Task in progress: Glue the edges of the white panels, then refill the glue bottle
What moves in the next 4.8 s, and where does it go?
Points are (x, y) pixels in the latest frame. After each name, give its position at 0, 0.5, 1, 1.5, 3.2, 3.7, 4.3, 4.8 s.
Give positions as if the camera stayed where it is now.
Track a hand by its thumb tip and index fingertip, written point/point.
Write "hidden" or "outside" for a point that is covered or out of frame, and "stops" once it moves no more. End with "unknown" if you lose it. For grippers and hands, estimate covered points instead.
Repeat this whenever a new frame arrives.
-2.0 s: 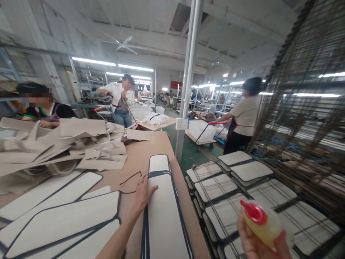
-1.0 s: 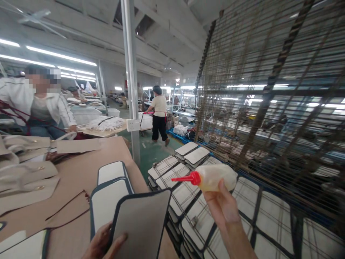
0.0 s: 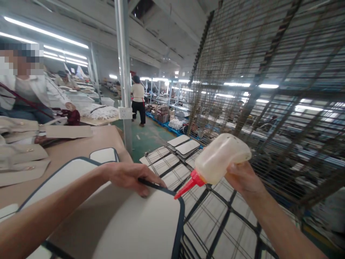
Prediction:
white panel with dark blue trim: (105, 219) (68, 199) (64, 195) (68, 197) (60, 206) (63, 203) (79, 197) (96, 194)
glue bottle with red nozzle: (220, 159) (195, 151) (186, 149) (194, 152) (193, 175) (198, 177) stops
left hand: (163, 189)/(167, 189) (123, 181)/(139, 183) (117, 171)/(134, 176) (117, 168)/(135, 170) (112, 167)/(129, 166) (111, 165)/(127, 165) (113, 160)/(126, 158) (113, 160)/(127, 152)
right hand: (228, 163)/(220, 141) (197, 153)/(197, 138) (189, 151)/(190, 134) (195, 155)/(199, 137) (191, 180)/(195, 155) (196, 184)/(204, 160) (195, 180)/(202, 162) (193, 177)/(211, 160)

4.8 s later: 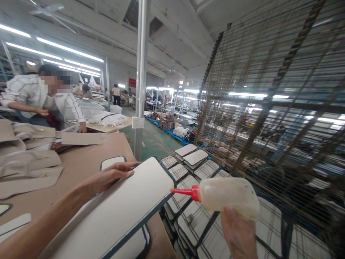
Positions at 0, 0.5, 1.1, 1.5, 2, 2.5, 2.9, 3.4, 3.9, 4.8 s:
white panel with dark blue trim: (119, 212) (122, 210) (129, 210) (129, 209) (132, 210) (137, 209) (142, 208) (138, 198) (151, 194) (151, 201)
glue bottle with red nozzle: (226, 196) (224, 190) (217, 188) (216, 183) (219, 169) (209, 152) (207, 142) (210, 133) (214, 142) (229, 153)
left hand: (136, 174)/(146, 164) (137, 175)/(144, 165) (139, 173)/(143, 164) (140, 171)/(141, 163) (142, 173)/(144, 165) (143, 172)/(144, 165) (150, 167)/(150, 161) (143, 154)/(143, 149) (148, 158)/(145, 150) (153, 167)/(152, 157)
right hand: (223, 199)/(239, 180) (222, 193)/(234, 174) (216, 190)/(220, 176) (213, 186)/(221, 169) (219, 171)/(224, 155) (210, 155)/(213, 142) (207, 143)/(210, 135) (212, 132)/(215, 125) (216, 141)/(221, 134) (231, 156)/(235, 146)

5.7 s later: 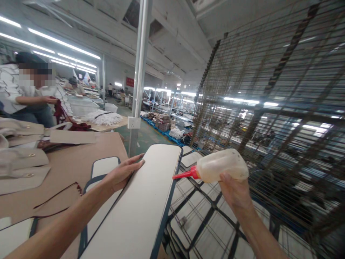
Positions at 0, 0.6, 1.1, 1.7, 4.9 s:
white panel with dark blue trim: (140, 203) (141, 201) (142, 200) (142, 195) (140, 170)
glue bottle with red nozzle: (220, 166) (220, 174) (220, 181) (221, 188) hidden
left hand: (148, 163)/(147, 155) (146, 159)/(148, 152) (147, 157)/(150, 150) (148, 153)/(148, 148) (120, 154)/(122, 151)
right hand: (221, 170)/(225, 158) (221, 179)/(222, 159) (221, 186)/(224, 162) (223, 194)/(221, 170) unknown

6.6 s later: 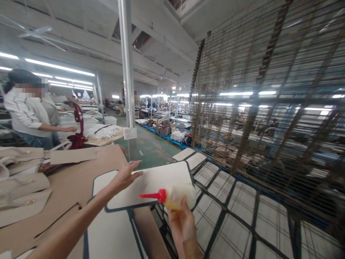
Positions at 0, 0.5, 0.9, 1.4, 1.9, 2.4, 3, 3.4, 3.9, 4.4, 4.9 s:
white panel with dark blue trim: (151, 186) (143, 190) (136, 197) (124, 207) (121, 206) (116, 206) (119, 209) (124, 211) (130, 210) (132, 210) (135, 210)
glue bottle with red nozzle: (178, 197) (186, 208) (226, 175) (225, 175) (226, 184) (226, 188) (228, 194) (226, 193) (223, 191) (218, 192) (217, 193)
left hand: (142, 174)/(142, 165) (148, 167)/(146, 168) unknown
right hand: (185, 197)/(181, 190) (197, 206)/(189, 200) (228, 177)/(229, 162) (229, 180)/(226, 159) (232, 189)/(225, 164) (230, 196)/(226, 170) (225, 198)/(231, 176) (223, 196)/(235, 179) (221, 194)/(233, 177) (216, 194)/(225, 179) (215, 197)/(226, 182)

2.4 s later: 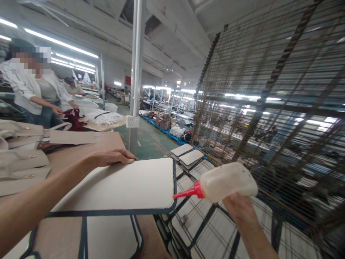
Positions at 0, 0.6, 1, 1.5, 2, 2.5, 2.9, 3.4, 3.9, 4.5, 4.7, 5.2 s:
white panel with dark blue trim: (119, 187) (121, 190) (126, 192) (131, 192) (133, 192) (136, 193) (139, 192) (140, 191) (143, 191) (143, 185) stops
glue bottle with red nozzle: (226, 182) (227, 187) (225, 187) (222, 185) (218, 185) (216, 186) (216, 187) (212, 189) (207, 191) (194, 200) (201, 196) (205, 176)
left hand: (136, 164)/(140, 168) (134, 165)/(137, 169) (136, 168)/(136, 173) (139, 170)/(136, 176) (140, 169)/(137, 174) (144, 168)/(139, 173) (146, 168)/(142, 171) (147, 165)/(143, 168) (148, 163)/(144, 165) (147, 160)/(144, 162) stops
right hand: (230, 189)/(227, 166) (225, 191)/(231, 172) (223, 189)/(234, 175) (221, 186)/(233, 173) (216, 186)/(225, 174) (215, 188)/(226, 176) (214, 190)/(222, 178) (209, 193)/(220, 178) (204, 194)/(211, 182) (193, 207)/(200, 183) (198, 203)/(205, 181) (204, 177)/(211, 159)

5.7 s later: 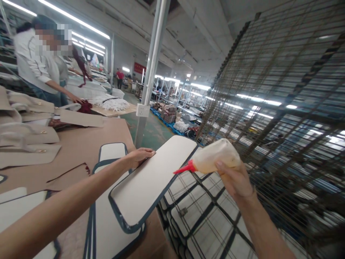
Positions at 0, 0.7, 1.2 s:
white panel with dark blue trim: (155, 179) (162, 176) (163, 178)
glue bottle with red nozzle: (215, 157) (230, 166) (230, 169)
left hand: (160, 155)/(157, 156) (166, 153)/(161, 154) (168, 154)/(163, 155)
right hand: (216, 161)/(219, 144) (230, 166)/(233, 157) (231, 169)/(234, 162)

